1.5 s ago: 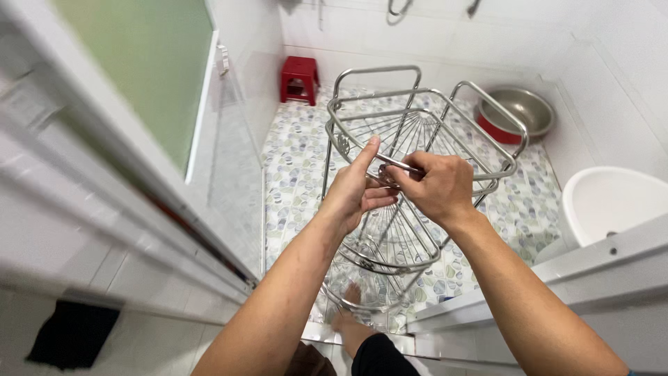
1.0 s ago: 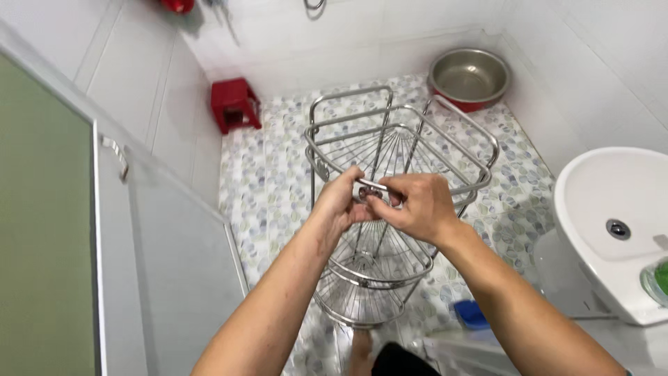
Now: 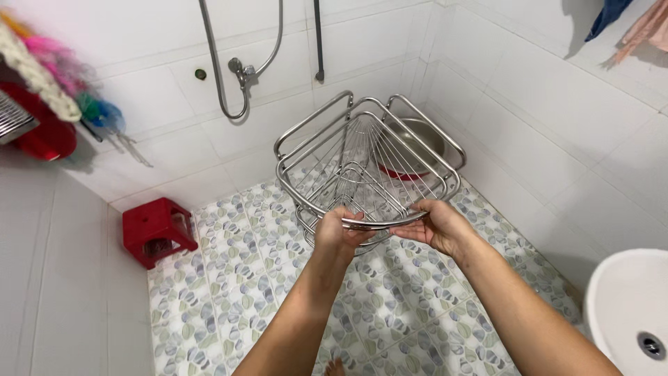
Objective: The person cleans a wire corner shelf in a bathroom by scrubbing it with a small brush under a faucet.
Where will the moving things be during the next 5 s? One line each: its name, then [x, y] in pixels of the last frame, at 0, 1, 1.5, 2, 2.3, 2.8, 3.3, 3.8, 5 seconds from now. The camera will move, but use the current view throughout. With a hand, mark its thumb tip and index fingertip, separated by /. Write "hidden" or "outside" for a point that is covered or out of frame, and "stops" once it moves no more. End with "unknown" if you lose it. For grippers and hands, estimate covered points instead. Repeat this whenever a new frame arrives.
chrome wire corner shelf: [363, 170] [313, 135] [306, 140] [300, 133] [307, 141] [317, 185] stops
left hand: [350, 215]/[355, 214] [290, 157]/[292, 167] [267, 150]/[252, 152] [255, 135]/[254, 135] [252, 136]/[253, 139] [248, 110]/[251, 115] [185, 64]/[187, 63] [71, 45]/[63, 43] [32, 32]/[32, 35]
right hand: [417, 205]/[404, 215] [349, 144]/[346, 150] [339, 158]/[335, 164] [336, 156]/[332, 161] [333, 151]/[329, 157] [302, 140]/[314, 154] [217, 63]/[222, 77] [90, 32]/[80, 30] [38, 10]/[30, 6]

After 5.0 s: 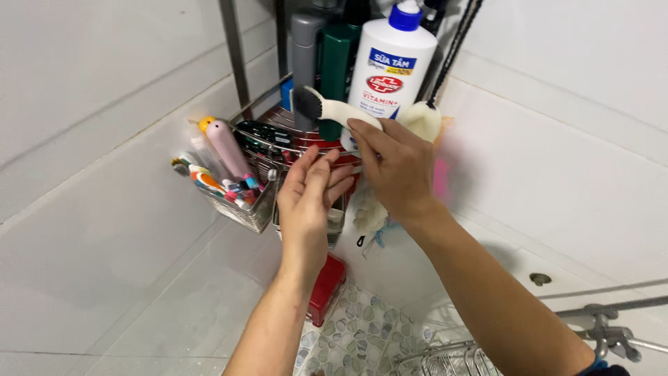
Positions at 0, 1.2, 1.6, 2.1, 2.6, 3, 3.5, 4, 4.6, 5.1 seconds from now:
white and grey scrub brush: [342, 113] outside outside outside outside outside outside outside [646, 371] [627, 370]
chrome faucet handle: [607, 334] [607, 334] [607, 334] [607, 334] [664, 349] [636, 324] stops
left hand: [319, 163]/[318, 144] outside outside outside outside outside outside [579, 372]/[569, 375] [541, 345]/[543, 339] [534, 342]/[542, 364]
right hand: [358, 132]/[353, 120] outside outside outside outside [665, 363]/[652, 317] [572, 326]/[564, 330] [589, 372]/[570, 361] outside outside

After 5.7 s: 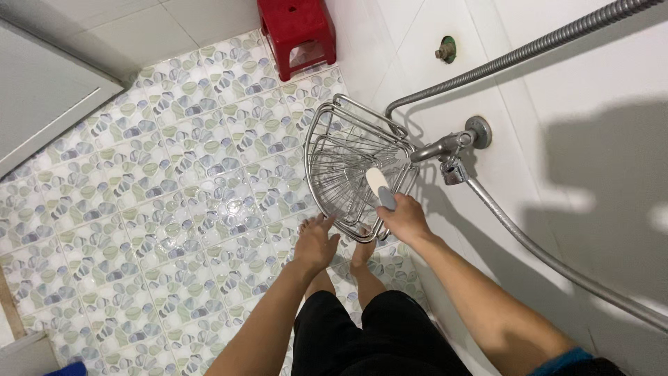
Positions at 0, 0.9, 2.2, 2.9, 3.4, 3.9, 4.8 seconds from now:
chrome wire corner shelf: [357, 167] [359, 211] [362, 214] [355, 214] stops
white and grey scrub brush: [382, 190] [401, 194] [360, 203] [380, 183] [385, 180] [378, 185] [374, 183]
left hand: [339, 235]/[334, 212] [317, 220]/[311, 181] [315, 231]/[313, 180] [322, 237]/[314, 181] [319, 236]/[313, 179] stops
right hand: [380, 208]/[390, 209] [403, 219]/[415, 209] [364, 219]/[366, 219] [381, 190]/[385, 209] [382, 185]/[395, 195] [375, 190]/[387, 200] [373, 189]/[382, 204]

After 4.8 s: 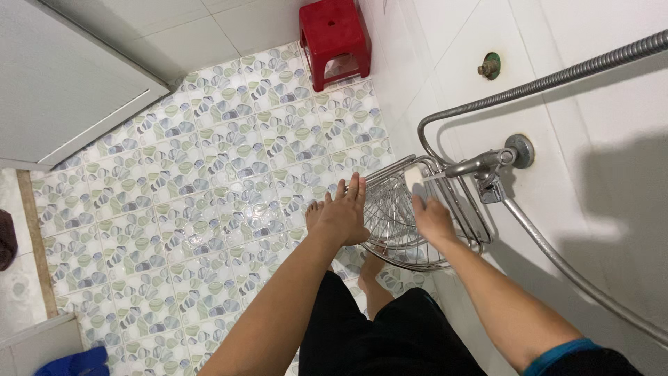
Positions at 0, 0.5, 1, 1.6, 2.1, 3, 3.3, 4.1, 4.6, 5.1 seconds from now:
white and grey scrub brush: [417, 189] [417, 189] [401, 209] [396, 210] [412, 210] [422, 207] [433, 184] [411, 185] [409, 179] [428, 202]
left hand: [363, 233]/[361, 177] [364, 234]/[359, 179] [364, 231]/[359, 178] [365, 229]/[358, 177] [395, 210]/[395, 166] [392, 219]/[394, 174] [394, 220]/[394, 183] [368, 228]/[367, 182] [371, 234]/[366, 185] [370, 234]/[366, 195]
right hand: [417, 195]/[423, 211] [416, 190]/[427, 202] [404, 214]/[415, 220] [399, 214]/[410, 230] [416, 212]/[419, 224] [426, 216]/[433, 223] [438, 198]/[440, 211] [415, 194]/[425, 196] [410, 189]/[424, 195] [430, 208]/[440, 222]

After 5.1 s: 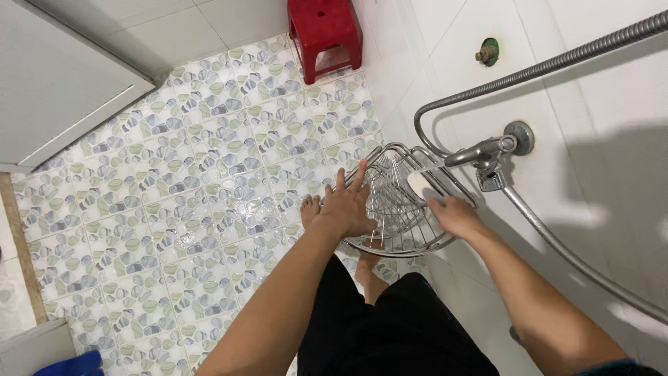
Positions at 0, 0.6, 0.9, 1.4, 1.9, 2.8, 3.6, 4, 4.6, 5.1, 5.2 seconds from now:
chrome wire corner shelf: [399, 203] [399, 202] [398, 197] [384, 206] [378, 214] [411, 215] [424, 235] [417, 228] [409, 222] [416, 218] [417, 220]
white and grey scrub brush: [427, 192] [441, 227] [431, 204] [421, 196] [397, 230] [453, 201] [446, 211] [428, 180] [411, 189] [400, 203] [403, 201]
left hand: [371, 227]/[365, 188] [370, 221]/[366, 192] [370, 218]/[358, 188] [365, 235]/[344, 213] [377, 191]/[373, 150] [385, 232]/[369, 198] [400, 232]/[379, 196] [412, 208]/[399, 177] [383, 211]/[388, 169] [387, 242]/[381, 181] [390, 243]/[381, 182]
right hand: [428, 199]/[439, 212] [447, 235]/[449, 243] [432, 211]/[437, 229] [422, 207]/[433, 212] [391, 240]/[400, 252] [449, 214]/[459, 226] [448, 226]/[464, 224] [422, 185]/[427, 195] [408, 192]/[411, 210] [395, 212]/[402, 226] [402, 210]/[404, 224]

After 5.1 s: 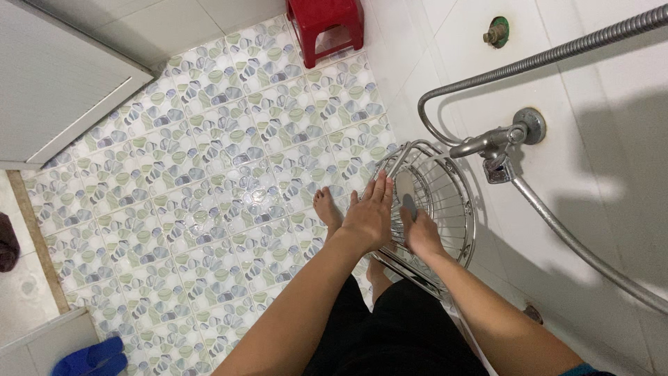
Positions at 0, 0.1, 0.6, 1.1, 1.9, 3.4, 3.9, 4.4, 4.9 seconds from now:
white and grey scrub brush: [407, 198] [411, 196] [403, 211] [400, 205] [436, 170] [414, 211] [406, 222] [405, 221] [404, 212]
left hand: [393, 241]/[386, 179] [397, 242]/[386, 180] [400, 253]/[390, 194] [398, 253]/[394, 194] [390, 251]/[393, 196] [391, 245]/[394, 197] [389, 247]/[394, 197] [389, 242]/[391, 196] [392, 223]/[388, 183]
right hand: [402, 208]/[410, 222] [409, 206]/[411, 220] [396, 209]/[406, 223] [400, 197]/[386, 218] [432, 179]/[436, 193] [415, 220]/[421, 226] [407, 226]/[413, 235] [406, 224]/[415, 228] [400, 218]/[405, 227]

